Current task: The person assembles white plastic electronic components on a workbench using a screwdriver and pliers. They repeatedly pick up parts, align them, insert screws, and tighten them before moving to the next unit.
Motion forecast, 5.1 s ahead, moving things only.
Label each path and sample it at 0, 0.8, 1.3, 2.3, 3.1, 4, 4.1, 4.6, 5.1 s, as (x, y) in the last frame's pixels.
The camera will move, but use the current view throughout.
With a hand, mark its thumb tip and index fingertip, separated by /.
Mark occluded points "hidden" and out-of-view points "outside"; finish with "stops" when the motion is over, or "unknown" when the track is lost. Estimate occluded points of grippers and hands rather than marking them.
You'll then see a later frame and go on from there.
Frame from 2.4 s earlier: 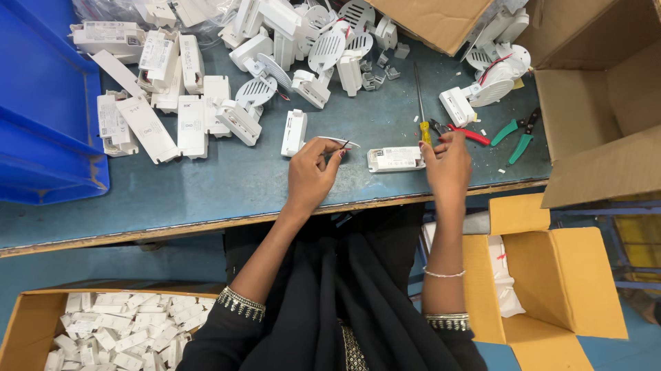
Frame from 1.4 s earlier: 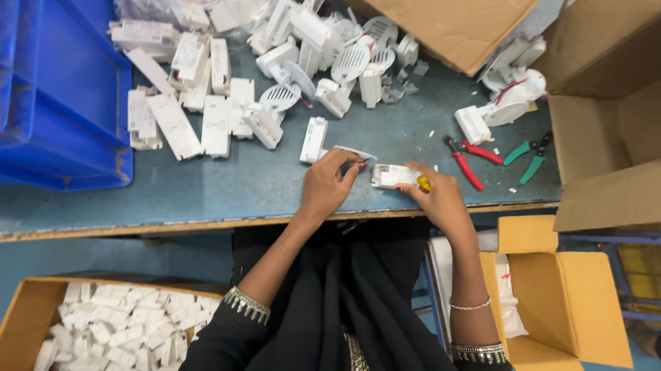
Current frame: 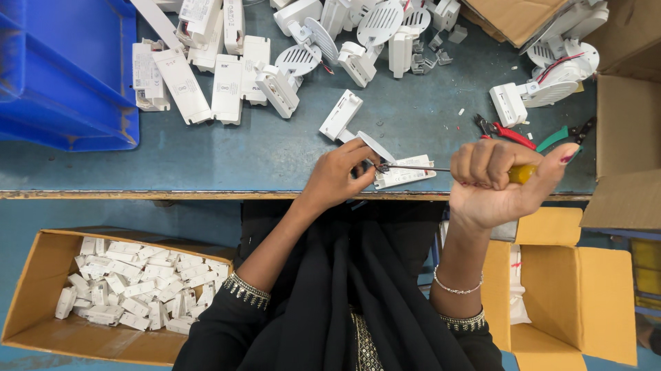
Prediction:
yellow-handled screwdriver: (452, 170) (437, 165) (443, 168) (446, 169) (448, 167) (442, 165) (439, 164) (437, 164) (434, 166)
white track adapter with round vented plate: (350, 126) (349, 131) (346, 135) (344, 146) (339, 143) (339, 145) (339, 145) (339, 146) (341, 154)
left hand: (372, 171)/(375, 162) (373, 173)/(377, 167) (377, 175)/(375, 169) (382, 177)/(381, 169) (378, 172)/(377, 167) (378, 174)/(377, 168) (377, 174)/(377, 168) (377, 173)/(376, 168) (384, 178)/(379, 169)
right hand: (581, 162)/(506, 192) (547, 140)/(489, 186) (546, 144)/(494, 186) (544, 147)/(493, 186) (544, 146)/(496, 186) (526, 143)/(489, 184) (523, 143)/(487, 184) (519, 142)/(486, 183) (511, 141)/(485, 183)

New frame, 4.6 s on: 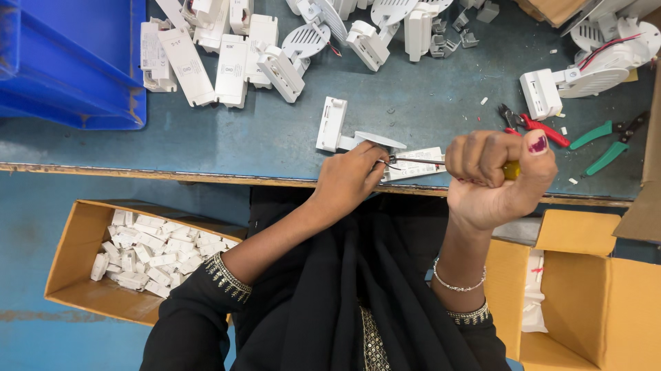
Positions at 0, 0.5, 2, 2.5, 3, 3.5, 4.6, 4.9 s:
yellow-handled screwdriver: (443, 163) (438, 165) (442, 188) (439, 191) (437, 190) (438, 192) (437, 191) (443, 190)
white track adapter with round vented plate: (344, 133) (347, 142) (351, 131) (348, 131) (358, 120) (358, 119) (364, 119) (365, 118)
left hand: (383, 165)/(384, 159) (392, 170)/(388, 159) (395, 157)/(399, 150) (390, 157)/(398, 144) (396, 159)/(405, 143) (390, 161)/(400, 142) (390, 164)/(393, 152) (386, 166)/(396, 153)
right hand: (542, 144)/(499, 187) (530, 143)/(497, 188) (408, 183)/(428, 155) (404, 183)/(430, 156) (404, 182)/(429, 154) (405, 181)/(430, 154) (405, 181)/(430, 154) (412, 183)/(434, 155)

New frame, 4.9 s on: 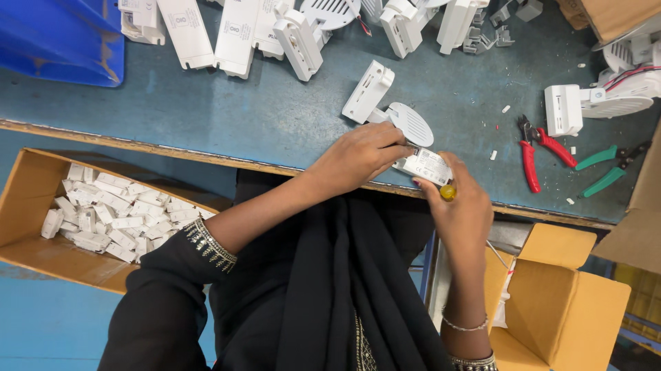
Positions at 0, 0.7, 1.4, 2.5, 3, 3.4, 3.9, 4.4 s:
yellow-handled screwdriver: (448, 194) (493, 182) (482, 172) (459, 177) (478, 201) (479, 205) (487, 205) (485, 220)
left hand: (396, 163)/(410, 151) (398, 162)/(404, 149) (398, 161)/(403, 147) (397, 158)/(400, 155) (401, 159)/(399, 156) (399, 161)/(398, 156) (401, 160)/(409, 152) (402, 159)/(409, 152)
right hand: (417, 181)/(445, 155) outside/(571, 221) (649, 214)/(559, 203) (630, 164)/(560, 186) (631, 158)/(554, 189) (633, 158)/(558, 185) (646, 164)/(566, 193) (632, 165)/(560, 190)

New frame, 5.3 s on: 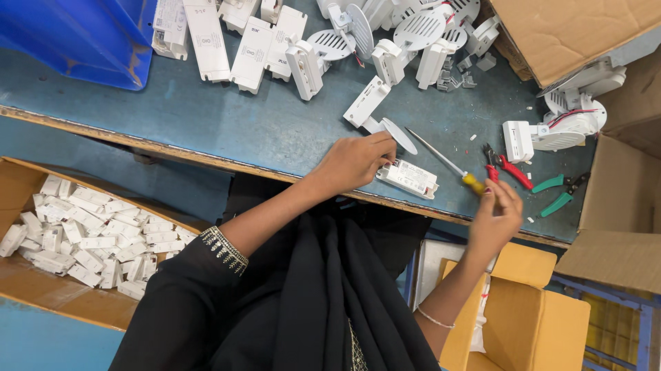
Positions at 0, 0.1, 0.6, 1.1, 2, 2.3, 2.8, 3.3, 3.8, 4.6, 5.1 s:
white rectangular LED driver: (408, 178) (409, 177) (414, 172) (414, 172) (420, 175) (418, 175) (424, 177) (417, 175) (410, 174) (407, 173) (402, 175)
white track adapter with round vented plate: (374, 114) (374, 112) (377, 113) (376, 113) (370, 130) (375, 135) (377, 128) (372, 124) (368, 125) (364, 123) (363, 123)
small grey terminal cover: (468, 80) (468, 80) (468, 80) (468, 80) (468, 80) (468, 80) (468, 80) (471, 89) (431, 180) (421, 169) (405, 162)
left hand: (386, 161)/(386, 158) (386, 161)/(386, 157) (391, 157)/(395, 147) (389, 153)/(391, 153) (391, 160)/(401, 153) (355, 113)/(361, 103) (380, 182)/(384, 175) (384, 167)/(394, 161) (387, 167)/(393, 160) (382, 161)/(398, 151) (380, 162)/(398, 154)
right hand: (490, 186)/(494, 177) (469, 188)/(475, 174) (399, 180)/(419, 159) (401, 181)/(419, 158) (404, 180)/(425, 160) (402, 181)/(424, 160) (474, 137)/(478, 123) (470, 91)/(475, 88) (439, 163)/(424, 165) (416, 176)/(427, 161) (407, 173)/(412, 154)

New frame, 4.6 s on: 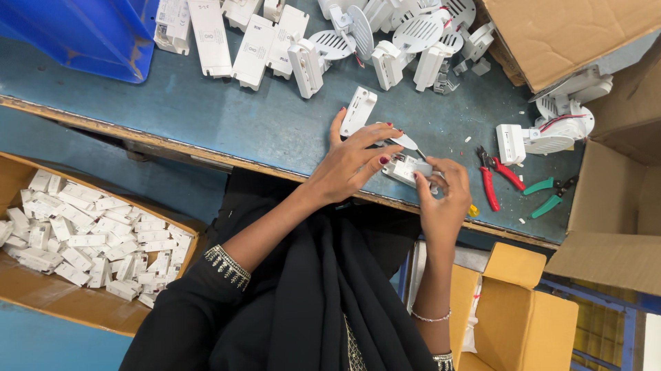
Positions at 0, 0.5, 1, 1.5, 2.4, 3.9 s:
white rectangular LED driver: (409, 172) (404, 173) (400, 172) (398, 172) (395, 172) hidden
small grey terminal cover: (421, 169) (406, 161) (400, 161) (397, 159) hidden hidden
left hand: (386, 159)/(400, 151) (385, 159)/(401, 153) (387, 163)/(401, 153) (388, 163)/(401, 154) (375, 165)/(393, 155) (393, 169)/(416, 146)
right hand: (417, 176)/(428, 161) (409, 172)/(414, 154) (409, 169)/(409, 154) (407, 170)/(406, 154) (400, 172)/(403, 162) (398, 177)/(399, 162)

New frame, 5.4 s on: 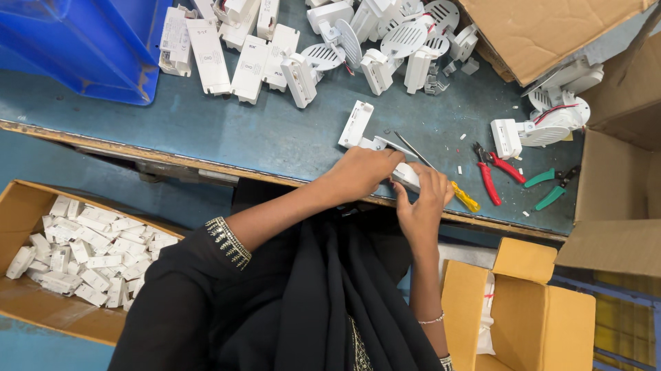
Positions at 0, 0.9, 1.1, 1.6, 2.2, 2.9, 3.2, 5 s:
white track adapter with round vented plate: (365, 133) (363, 135) (364, 134) (356, 153) (355, 152) (362, 148) (351, 147) hidden
left hand: (383, 174)/(394, 164) (393, 175)/(397, 164) (396, 171)/(398, 160) (380, 180)/(390, 154) (384, 179)/(388, 155) (390, 184)/(398, 161) (391, 178)/(389, 164) outside
right hand: (394, 185)/(410, 166) (394, 180)/(409, 167) (396, 178)/(411, 164) (395, 177)/(411, 163) (394, 184)/(407, 165) (397, 186)/(413, 169) (440, 192)/(441, 171) (425, 183)/(416, 177)

